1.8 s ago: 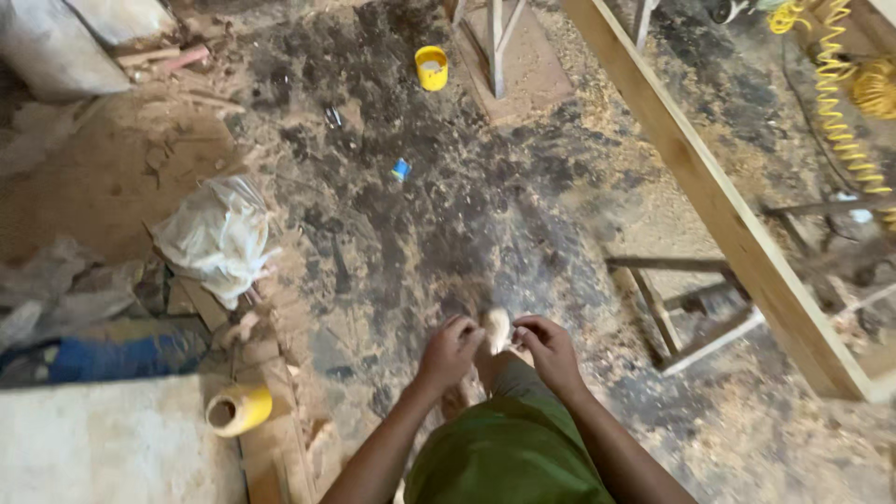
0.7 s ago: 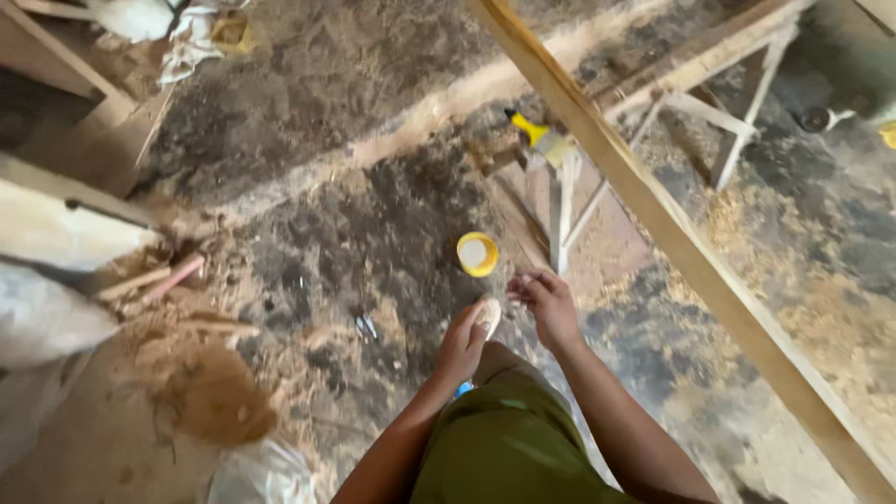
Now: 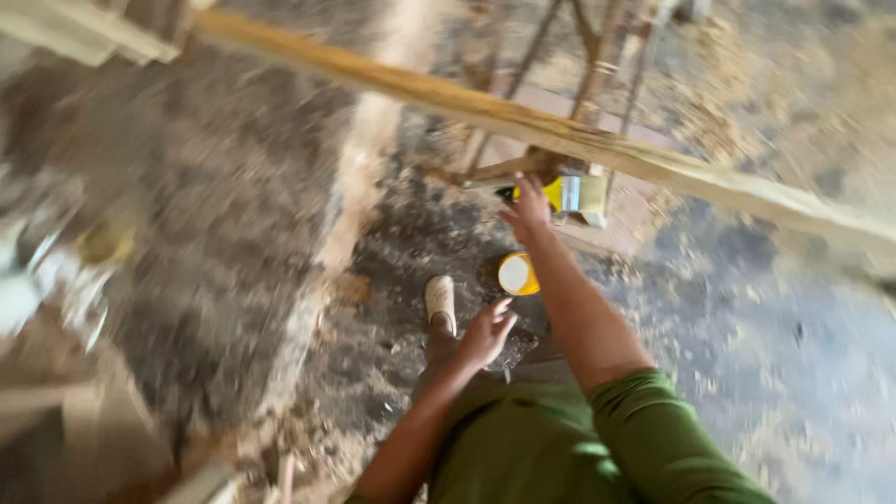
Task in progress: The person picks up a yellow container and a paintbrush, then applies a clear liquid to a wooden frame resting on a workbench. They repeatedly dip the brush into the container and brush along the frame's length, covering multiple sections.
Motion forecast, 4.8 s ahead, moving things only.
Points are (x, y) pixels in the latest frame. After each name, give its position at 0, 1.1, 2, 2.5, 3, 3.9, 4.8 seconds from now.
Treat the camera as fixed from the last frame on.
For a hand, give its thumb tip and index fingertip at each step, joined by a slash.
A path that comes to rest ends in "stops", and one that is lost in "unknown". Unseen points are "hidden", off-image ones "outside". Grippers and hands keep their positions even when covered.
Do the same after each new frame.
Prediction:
yellow plastic container: (518, 274) (518, 274) (544, 280) (524, 267) (465, 251) (397, 192) (330, 131)
yellow paintbrush with black tip: (557, 193) (583, 311) (596, 298) (585, 277) (516, 253) (492, 147) (221, 31)
left hand: (515, 315)/(511, 297) (535, 272)/(518, 267) (533, 277)/(522, 277) (494, 276)/(484, 266) (416, 283)/(421, 264) (327, 227)/(332, 185) (229, 125)/(212, 84)
right hand: (520, 178)/(526, 173) (556, 319)/(562, 314) (575, 293)/(576, 297) (566, 292)/(571, 294) (503, 266)/(511, 265) (516, 197)/(509, 163) (254, 50)/(261, 45)

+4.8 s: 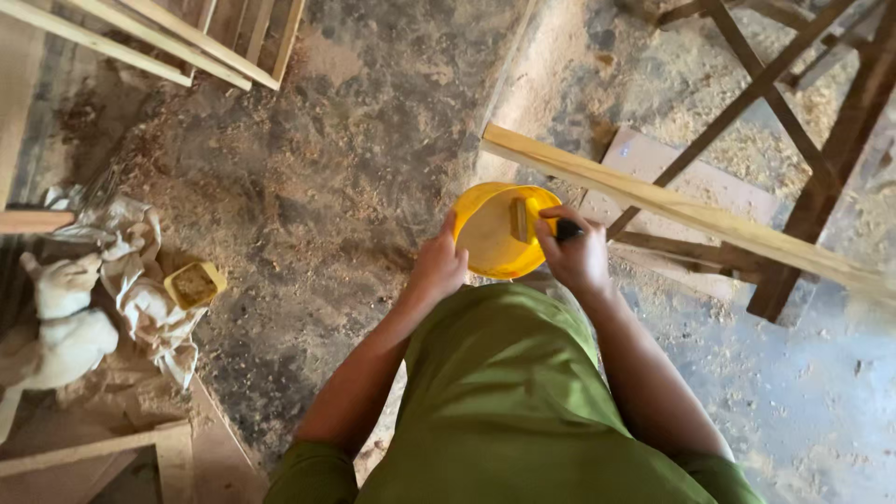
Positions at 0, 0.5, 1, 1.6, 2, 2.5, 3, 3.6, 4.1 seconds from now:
yellow plastic container: (504, 231) (507, 199) (503, 181) (470, 130) (433, 136) (432, 145) (447, 156) (501, 172) (527, 187)
yellow paintbrush with black tip: (539, 224) (569, 188) (572, 168) (613, 165) (519, 169) (588, 233) (503, 176) (662, 268) (716, 320)
left hand: (460, 253)/(445, 211) (455, 216)/(456, 179) (449, 198)/(457, 157) (432, 165)/(448, 163) (398, 170)/(410, 161) (389, 176)/(399, 160) (404, 185)/(416, 172) (458, 192)/(473, 179) (489, 203)/(504, 188)
right hand: (540, 223)/(544, 217) (595, 179)/(588, 180) (590, 168)/(585, 163) (651, 167)/(632, 167) (537, 155)/(536, 165) (602, 217)/(603, 234) (517, 164)/(512, 177) (684, 254)/(677, 262) (733, 293)/(740, 317)

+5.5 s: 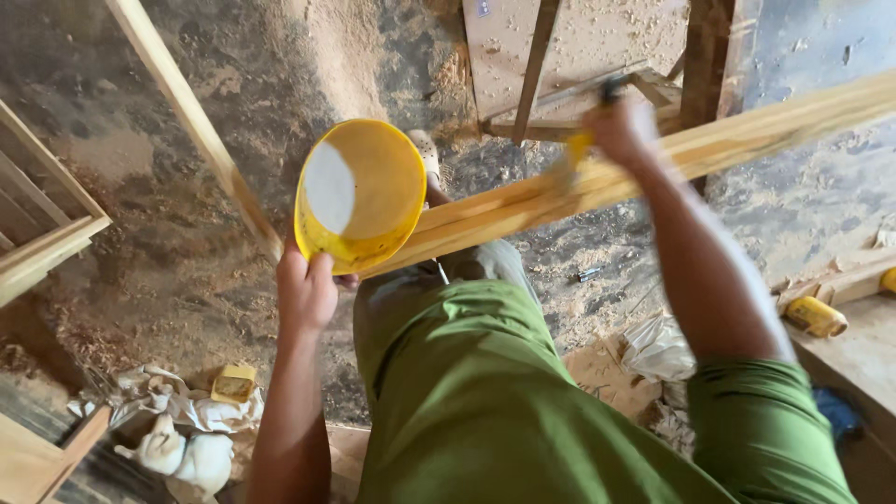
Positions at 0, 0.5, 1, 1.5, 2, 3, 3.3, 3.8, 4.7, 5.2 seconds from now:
yellow plastic container: (360, 196) (428, 167) (551, 123) (611, 111) (605, 103) (562, 102) (538, 132) (537, 144) (516, 156) (494, 161)
yellow paintbrush with black tip: (581, 143) (596, 134) (676, 114) (737, 83) (771, 108) (749, 143) (842, 128) (633, 138) (599, 157) (556, 163)
left hand: (325, 247)/(326, 214) (382, 220)/(374, 165) (508, 183)/(491, 132) (560, 168)/(541, 109) (546, 147)/(525, 90) (503, 145)/(490, 95) (491, 192)/(479, 129) (509, 202)/(513, 182) (493, 214)/(492, 189) (471, 222)/(466, 194)
right hand: (578, 102)/(583, 111) (605, 103)/(618, 118) (683, 110)/(688, 104) (757, 65)/(751, 72) (796, 95)/(787, 96) (776, 114)/(775, 126) (868, 94)/(867, 116) (640, 114)/(647, 133) (610, 130)/(612, 138) (556, 140)/(558, 149)

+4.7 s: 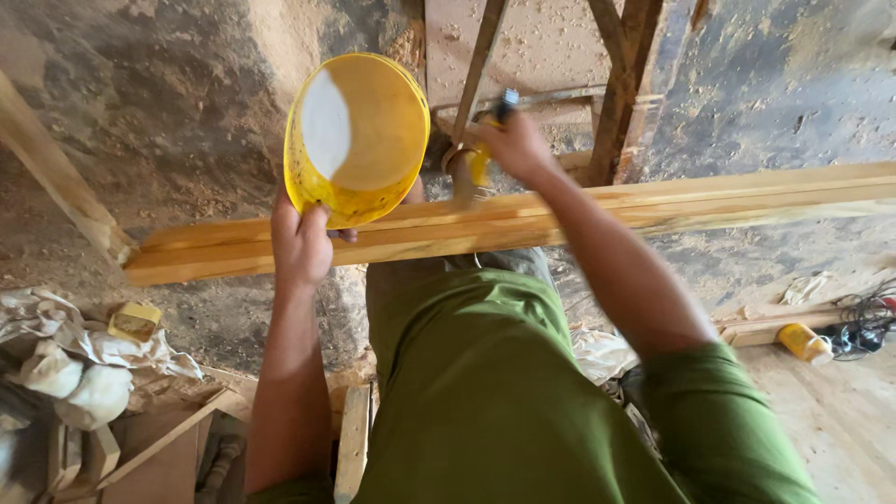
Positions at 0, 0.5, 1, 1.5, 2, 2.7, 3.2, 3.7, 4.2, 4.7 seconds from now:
yellow plastic container: (357, 140) (335, 142) (337, 146) (347, 145) (379, 145) (520, 148) (558, 144) (545, 151) (535, 156) (513, 162)
yellow paintbrush with black tip: (482, 158) (437, 156) (600, 168) (618, 173) (596, 170) (696, 178) (646, 168) outside (829, 155) (602, 145)
left hand: (323, 197)/(327, 170) (301, 202)/(301, 171) (302, 203)/(302, 172) (311, 199)/(314, 172) (336, 199)/(338, 156) (479, 205)/(486, 175) (523, 204)/(535, 181) (512, 209)/(519, 185) (505, 214)/(514, 195) (484, 225)/(486, 196)
right hand: (493, 132)/(497, 141) (437, 132)/(443, 142) (596, 140)/(616, 148) (621, 145)/(638, 159) (604, 144)/(620, 161) (718, 150)/(726, 168) (660, 144)/(672, 161) outside (846, 118)/(850, 125) (610, 117)/(619, 129)

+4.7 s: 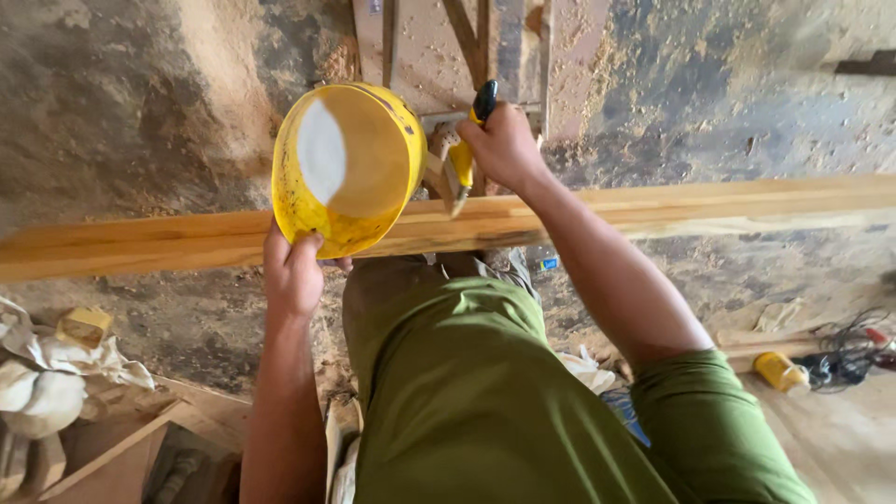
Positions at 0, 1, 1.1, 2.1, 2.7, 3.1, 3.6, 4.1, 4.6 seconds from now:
yellow plastic container: (347, 168) (340, 165) (344, 165) (412, 130) (506, 126) (560, 112) (489, 125) (404, 133) (378, 125)
yellow paintbrush with black tip: (465, 154) (704, 153) (680, 147) (651, 134) (657, 114) outside (754, 139) (536, 160) (792, 155)
left hand: (316, 230)/(319, 202) (301, 222)/(309, 194) (303, 221)/(312, 193) (363, 187)/(377, 161) (471, 190)/(478, 167) (525, 191)/(534, 169) (463, 211)/(468, 185) (377, 211)/(379, 180) (355, 201)/(356, 172)
right hand: (467, 127)/(483, 139) (710, 119)/(727, 126) (668, 124)/(682, 133) (669, 100)/(676, 115) (674, 94)/(686, 109) (885, 109)/outside (774, 112)/(777, 123) (542, 133)/(549, 146) (803, 131)/(808, 146)

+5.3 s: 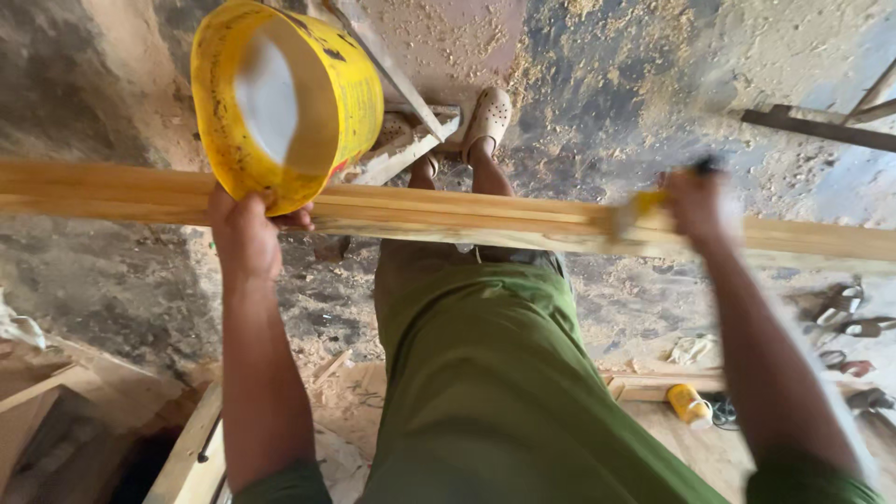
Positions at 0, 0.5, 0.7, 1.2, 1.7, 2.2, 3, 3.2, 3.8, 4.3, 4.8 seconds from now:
yellow plastic container: (286, 105) (362, 113) (411, 126) (502, 124) (509, 120) (483, 123) (315, 159) (291, 168) (253, 166) (353, 147) (408, 128)
yellow paintbrush with black tip: (652, 200) (568, 181) (664, 179) (556, 126) (637, 107) (664, 124) (524, 194) (571, 197) (492, 193) (540, 206) (633, 227)
left hand: (265, 191)/(278, 170) (339, 188)/(346, 166) (374, 188)/(376, 151) (443, 177)/(421, 122) (450, 177)/(426, 124) (426, 185)/(405, 128) (286, 227)/(284, 196) (264, 236)/(260, 201) (236, 239)/(239, 213) (322, 216)/(328, 188) (378, 200)/(389, 180)
right hand: (668, 166)/(671, 181) (586, 157)/(582, 167) (669, 150)/(672, 162) (552, 127)/(561, 115) (665, 92)/(660, 95) (733, 103)/(702, 113) (531, 177)/(537, 184) (577, 178)/(580, 184) (496, 177)/(503, 186) (570, 187)/(568, 194) (645, 198)/(645, 216)

